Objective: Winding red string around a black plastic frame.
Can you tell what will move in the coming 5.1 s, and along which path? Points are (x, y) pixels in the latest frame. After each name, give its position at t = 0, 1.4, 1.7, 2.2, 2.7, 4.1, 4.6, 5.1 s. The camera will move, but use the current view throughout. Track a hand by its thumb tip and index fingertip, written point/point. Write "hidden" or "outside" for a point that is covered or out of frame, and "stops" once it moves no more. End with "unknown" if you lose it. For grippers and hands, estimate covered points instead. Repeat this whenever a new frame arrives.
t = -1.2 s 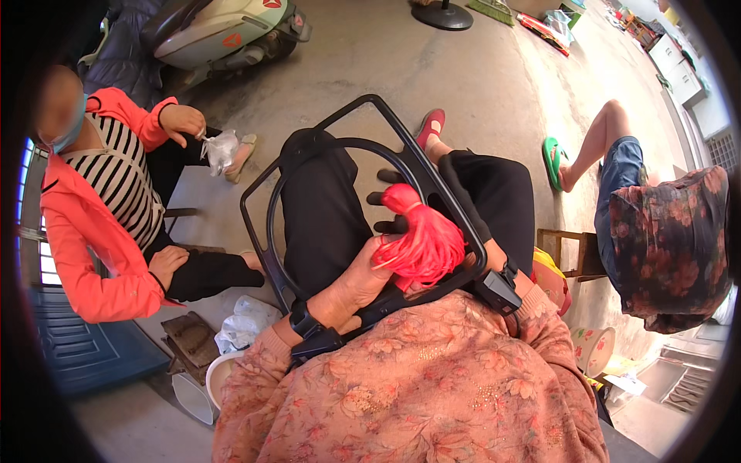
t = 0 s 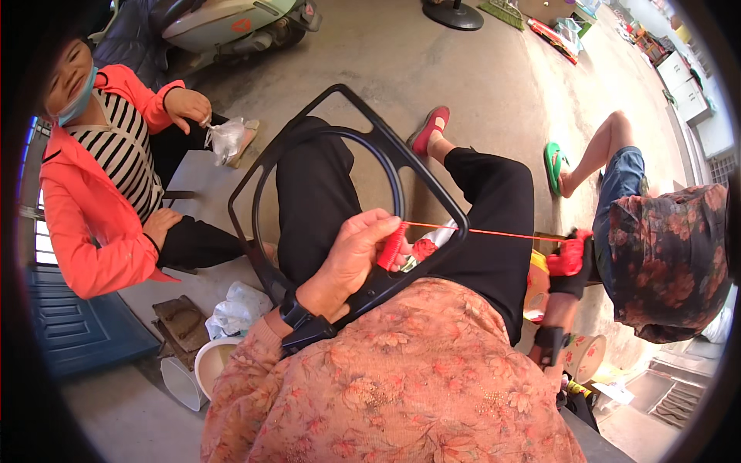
bundle of red string: (567, 255) (443, 237) (517, 253) (566, 259) (557, 244) (491, 263) (570, 267) (415, 175)
black plastic frame: (340, 211) (329, 215) (325, 214) (342, 212) (339, 211) (329, 209) (325, 208) (345, 209)
left hand: (393, 217)/(397, 227) (412, 233)/(417, 249) (406, 229)/(414, 241) (395, 220)/(401, 228) (393, 218)/(398, 230) (408, 223)/(415, 240) (401, 217)/(408, 228) (425, 238)/(428, 246)
right hand: (590, 239)/(576, 235) (443, 247)/(432, 233) (507, 234)/(503, 228) (567, 243)/(566, 242) (563, 223)/(565, 223) (508, 244)/(494, 232) (584, 236)/(575, 228) (456, 197)/(461, 172)

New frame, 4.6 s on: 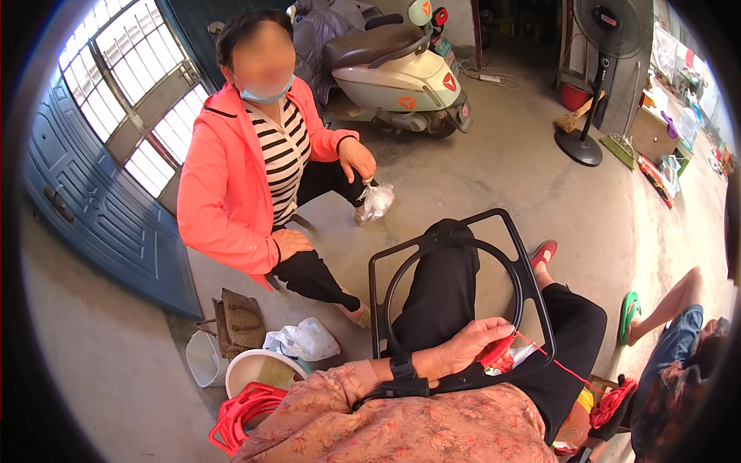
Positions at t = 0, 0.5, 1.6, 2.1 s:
bundle of red string: (610, 404) (526, 297) (531, 331) (528, 321)
left hand: (510, 327)/(511, 336) (519, 348)/(517, 355) (514, 339)/(514, 347) (509, 336)/(514, 339)
right hand: (631, 379)/(626, 371) (550, 324)/(559, 305) (556, 339)/(542, 314) (529, 322)/(565, 280)

